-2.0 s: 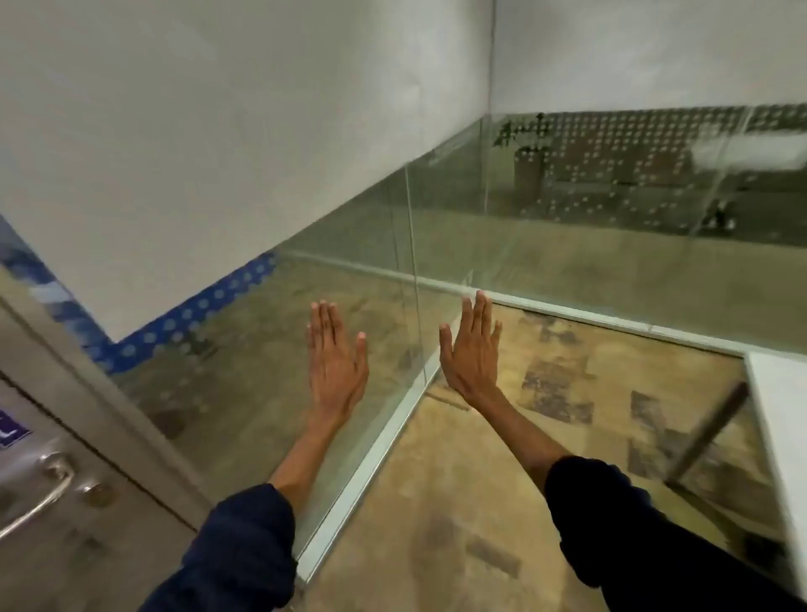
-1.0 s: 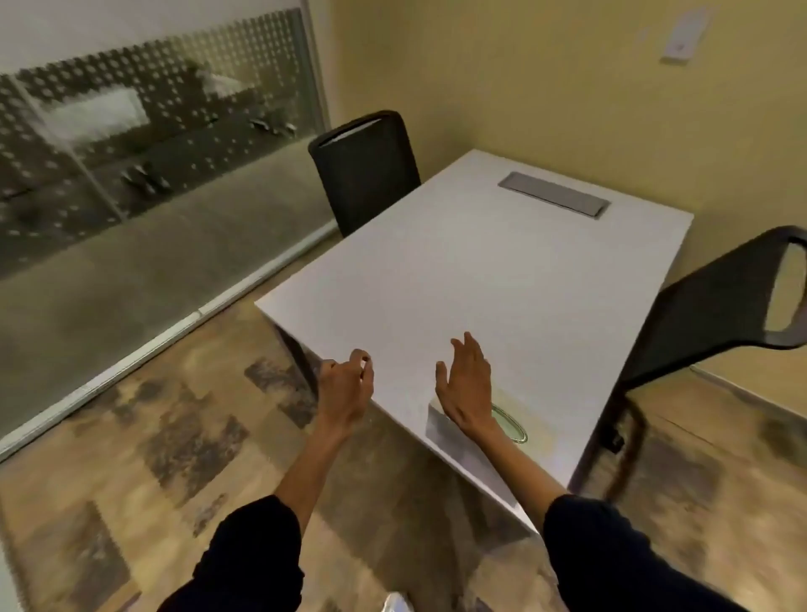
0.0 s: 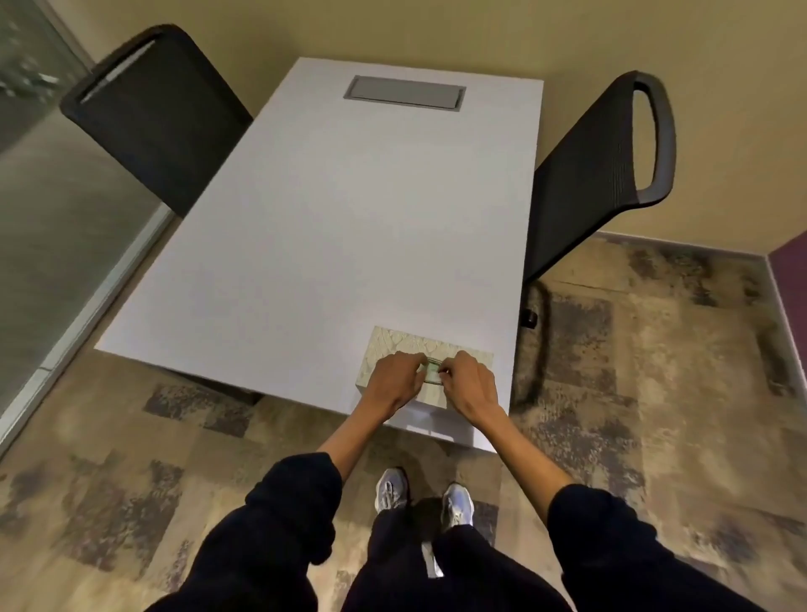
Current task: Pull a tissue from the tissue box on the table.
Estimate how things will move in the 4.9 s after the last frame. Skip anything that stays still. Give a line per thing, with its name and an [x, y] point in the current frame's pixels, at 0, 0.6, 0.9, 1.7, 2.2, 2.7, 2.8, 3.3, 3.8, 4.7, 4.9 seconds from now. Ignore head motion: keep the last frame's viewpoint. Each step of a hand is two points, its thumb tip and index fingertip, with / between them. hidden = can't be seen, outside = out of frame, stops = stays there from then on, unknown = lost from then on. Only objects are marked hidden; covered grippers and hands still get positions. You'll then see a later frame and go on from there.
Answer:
white tissue: hidden hidden hidden [437, 366] [436, 364] [425, 353] [424, 350] [425, 339] [390, 312] [275, 414] [189, 534]
left hand: [424, 362]/[424, 358] [424, 362]/[424, 363] [430, 369]/[426, 364] [435, 369]/[425, 357] [423, 358]/[423, 367] [409, 339]/[419, 349] [406, 339]/[415, 349] [394, 320]/[397, 309] [363, 320]/[368, 312] [244, 441]/[226, 433] [154, 586]/[142, 578]
right hand: [446, 369]/[442, 374] [449, 371]/[445, 377] [443, 377]/[443, 374] [452, 358]/[451, 365] [450, 360]/[449, 353] [437, 360]/[436, 365] [438, 357]/[438, 361] [438, 338]/[438, 332] [417, 318]/[414, 309] [292, 398]/[281, 383] [198, 510]/[189, 494]

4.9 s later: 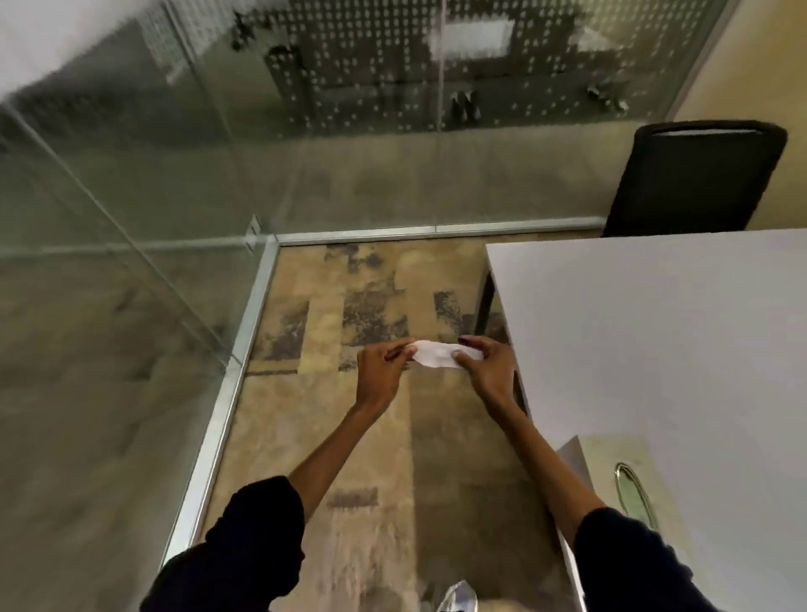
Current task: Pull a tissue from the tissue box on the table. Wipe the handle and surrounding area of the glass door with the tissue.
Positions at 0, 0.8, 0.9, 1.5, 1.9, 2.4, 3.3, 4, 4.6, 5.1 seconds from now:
white tissue: [440, 355] outside outside outside hidden hidden hidden hidden hidden hidden
left hand: [411, 350]/[412, 341] outside outside outside unknown
right hand: [456, 352]/[460, 342] outside outside outside unknown

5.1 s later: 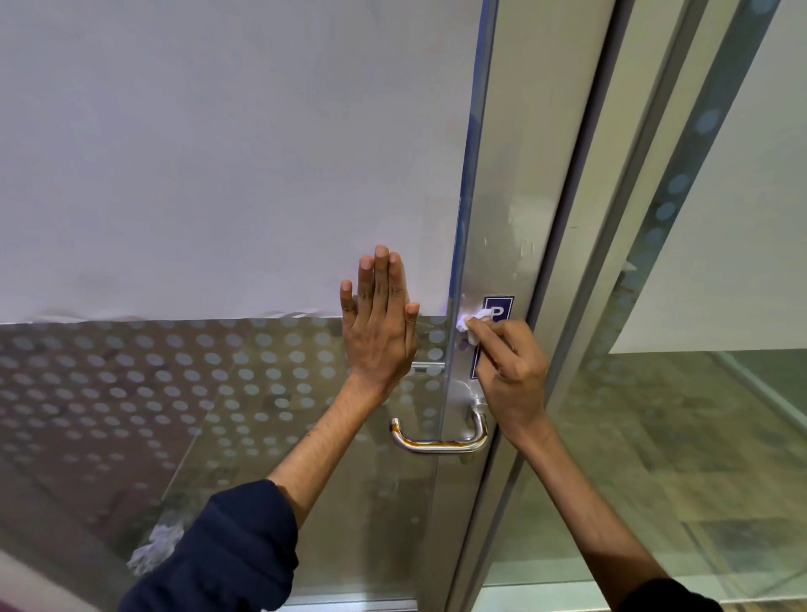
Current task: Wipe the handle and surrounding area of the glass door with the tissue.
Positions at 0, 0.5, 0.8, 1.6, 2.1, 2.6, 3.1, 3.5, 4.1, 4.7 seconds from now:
white tissue: [472, 323] [460, 355] [463, 316] [472, 329] [463, 345] [471, 303] [461, 371] [465, 302] [462, 281] [451, 366]
right hand: [495, 334]/[479, 315] [474, 366]/[467, 349] [477, 327]/[472, 305] [465, 345]/[464, 329] [473, 357]/[464, 341] [472, 313]/[466, 302] [466, 384]/[454, 372] [471, 307]/[466, 295] [467, 284]/[462, 277] [456, 378]/[443, 369]

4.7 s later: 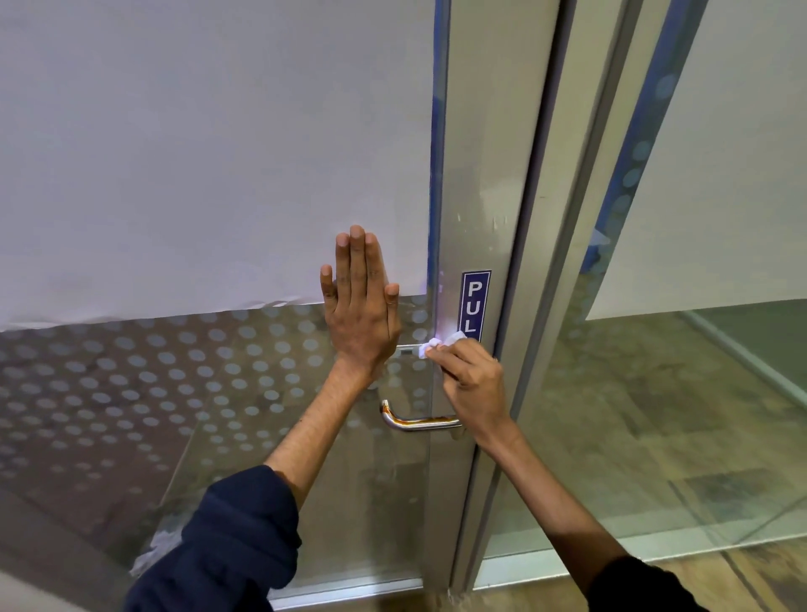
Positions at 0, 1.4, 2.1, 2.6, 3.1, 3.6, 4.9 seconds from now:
white tissue: [436, 344] [459, 398] [460, 402] [440, 412] [392, 410] [377, 399] [464, 409]
right hand: [442, 355]/[429, 348] [460, 394]/[463, 386] [465, 405]/[465, 398] [437, 421]/[427, 408] [391, 431]/[388, 418] [383, 443]/[368, 418] [472, 422]/[475, 402]

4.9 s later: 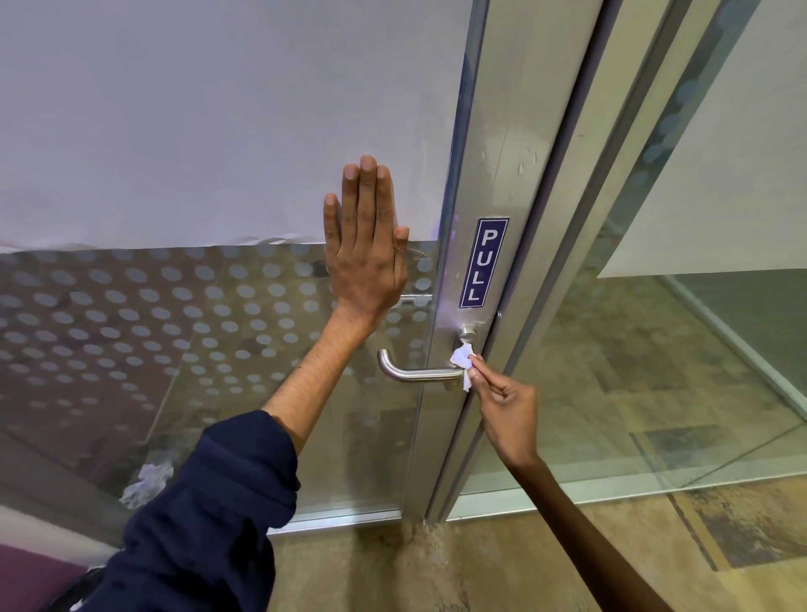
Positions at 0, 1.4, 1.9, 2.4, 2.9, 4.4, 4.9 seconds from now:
white tissue: [463, 361] [390, 378] [456, 354] [431, 369] [384, 354] [427, 373] [380, 397]
left hand: [390, 218]/[362, 165] [387, 216]/[360, 162] [389, 216]/[359, 162] [389, 217]/[360, 162] [388, 217]/[360, 162] [395, 222]/[374, 164] [372, 388]/[380, 395]
right hand: [470, 374]/[474, 355] [412, 393]/[386, 384] [466, 358]/[448, 349] [434, 382]/[423, 365] [379, 360]/[382, 365] [432, 384]/[420, 372] [386, 419]/[388, 379]

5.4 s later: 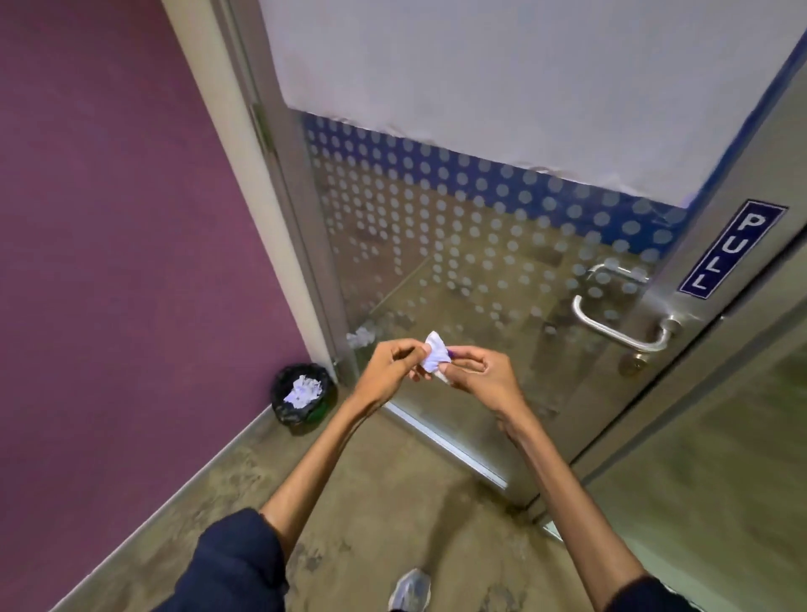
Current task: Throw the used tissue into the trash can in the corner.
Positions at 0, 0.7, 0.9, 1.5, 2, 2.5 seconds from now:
white tissue: [435, 355] [307, 387] [281, 381] [243, 362] [245, 324] [263, 330]
left hand: [427, 350]/[434, 362] [295, 393]/[299, 392] [268, 387]/[271, 386] [232, 368]/[234, 367] [242, 326]/[247, 324] [251, 332]/[253, 331]
right hand: [443, 374]/[446, 355] [322, 391]/[321, 379] [296, 384]/[293, 373] [257, 361]/[255, 354] [250, 322]/[252, 319] [271, 327]/[276, 323]

